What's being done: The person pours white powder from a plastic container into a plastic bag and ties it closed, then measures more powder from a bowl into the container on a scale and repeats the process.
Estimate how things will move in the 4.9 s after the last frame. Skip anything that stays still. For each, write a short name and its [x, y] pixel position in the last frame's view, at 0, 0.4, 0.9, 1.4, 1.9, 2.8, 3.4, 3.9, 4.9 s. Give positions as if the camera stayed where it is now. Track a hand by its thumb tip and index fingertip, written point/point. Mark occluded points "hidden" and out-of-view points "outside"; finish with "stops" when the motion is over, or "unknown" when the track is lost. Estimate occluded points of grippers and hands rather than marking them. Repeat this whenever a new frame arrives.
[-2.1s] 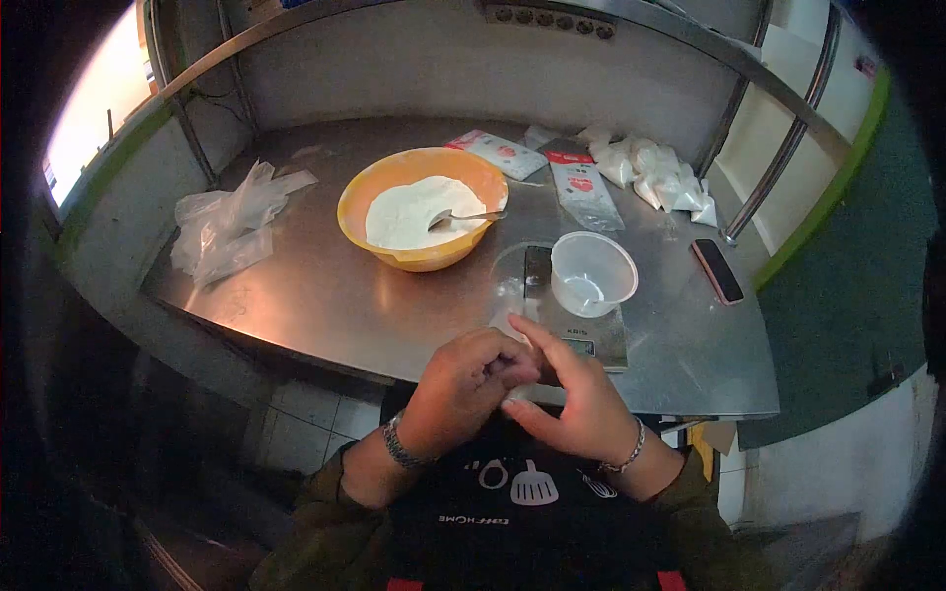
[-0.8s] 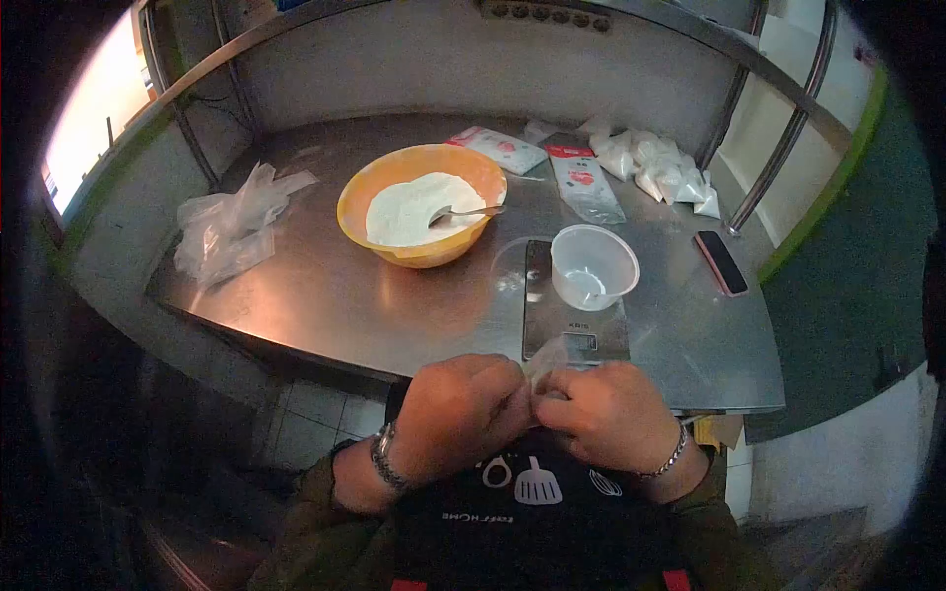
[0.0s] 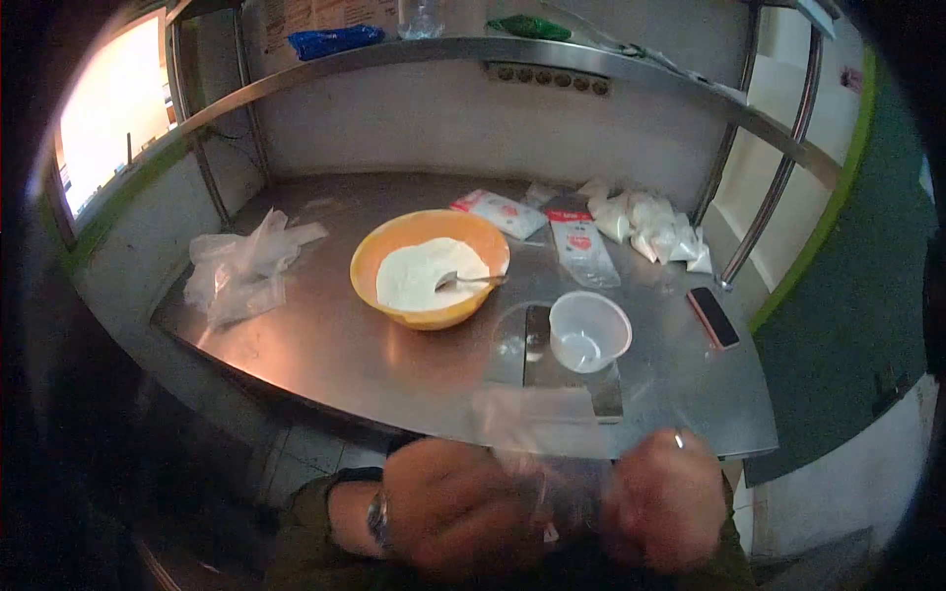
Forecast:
small clear plastic bag: [541, 436] [516, 357] [346, 210] [358, 199] [374, 180] [358, 165] [390, 170] [357, 179] [322, 180]
metal spoon: [467, 279] [467, 279] [450, 272] [449, 272] [448, 272] [567, 220] [606, 317] [478, 239] [443, 280]
left hand: [537, 502]/[517, 499] [309, 487]/[315, 493] [327, 165]/[299, 190] [346, 159]/[325, 179] [313, 142]/[310, 143] [257, 159]/[251, 134] [278, 154]/[272, 139] [272, 165]/[267, 156] [240, 175]/[237, 160]
right hand: [597, 501]/[612, 494] [580, 477]/[596, 452] [484, 277]/[481, 267] [459, 256]/[465, 254] [478, 252]/[487, 250] [602, 209]/[617, 215] [652, 312]/[650, 306] [512, 224]/[521, 222] [474, 257]/[477, 259]

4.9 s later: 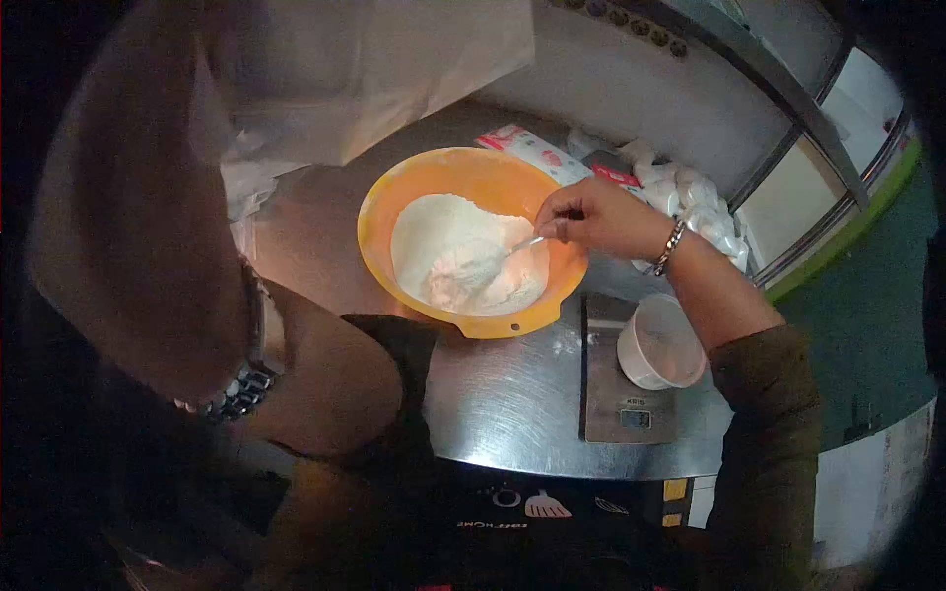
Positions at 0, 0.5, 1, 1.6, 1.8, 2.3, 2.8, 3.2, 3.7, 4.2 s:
small clear plastic bag: [355, 74] [351, 63] [316, 81] [302, 79] [314, 83] [412, 108] [339, 92] [356, 94] [338, 77] [313, 65]
metal spoon: [500, 256] [547, 197] [583, 213] [693, 336] [710, 329] [585, 208] [497, 258] [504, 255] [562, 169] [551, 241]
left hand: [167, 64]/[169, 32] [228, 39]/outside [497, 244]/[536, 244] [476, 265]/[516, 259] [472, 266]/[513, 264] [520, 266]/[559, 247] [480, 279]/[515, 270] [472, 278]/[520, 261] [475, 275]/[512, 252] [481, 268]/[518, 255]
right hand: [549, 230]/[548, 232] [600, 184]/[598, 189] [637, 207]/[630, 211] [731, 332]/[735, 328] [749, 340]/[756, 339] [642, 208]/[641, 200] [528, 234]/[530, 234] [555, 230]/[562, 228] [623, 169]/[627, 162] [604, 222]/[608, 221]

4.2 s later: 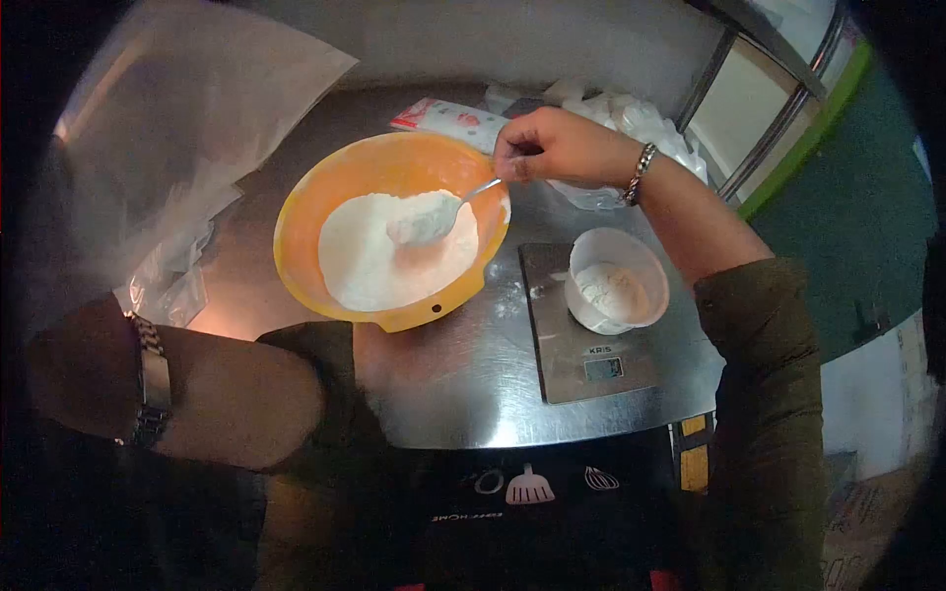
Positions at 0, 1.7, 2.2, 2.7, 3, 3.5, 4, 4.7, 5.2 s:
small clear plastic bag: [192, 118] [369, 97] hidden hidden hidden hidden [304, 111] [293, 114] [295, 117]
metal spoon: [455, 205] [641, 262] [649, 252] [463, 195] [473, 214] [570, 173] [636, 252] stops
left hand: [399, 252]/[438, 227] outside unknown
right hand: [507, 170]/[514, 168] [687, 258]/[696, 251] [694, 258]/[704, 250] [509, 169]/[514, 161] [519, 185]/[523, 177] [629, 157]/[637, 160] [681, 238]/[681, 237] stops

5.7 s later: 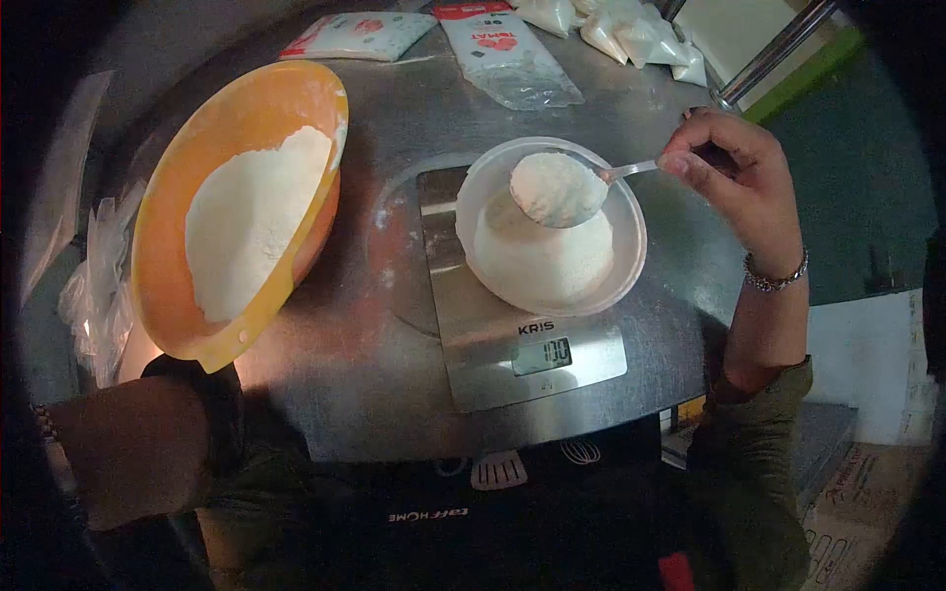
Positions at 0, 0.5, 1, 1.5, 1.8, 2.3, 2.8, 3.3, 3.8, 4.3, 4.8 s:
small clear plastic bag: [67, 174] hidden hidden hidden hidden [126, 149] [83, 244] [96, 234] [90, 256] [92, 272] [103, 275]
metal spoon: [602, 177] [549, 107] [267, 242] stops
round translucent plastic container: [551, 228] [551, 228] [548, 228] [544, 228] [546, 214] outside hidden hidden hidden hidden hidden
right hand: [672, 158]/[670, 152] [642, 66]/[657, 71] [390, 268]/[339, 272] [590, 311]/[613, 234] [575, 275]/[628, 238] unknown

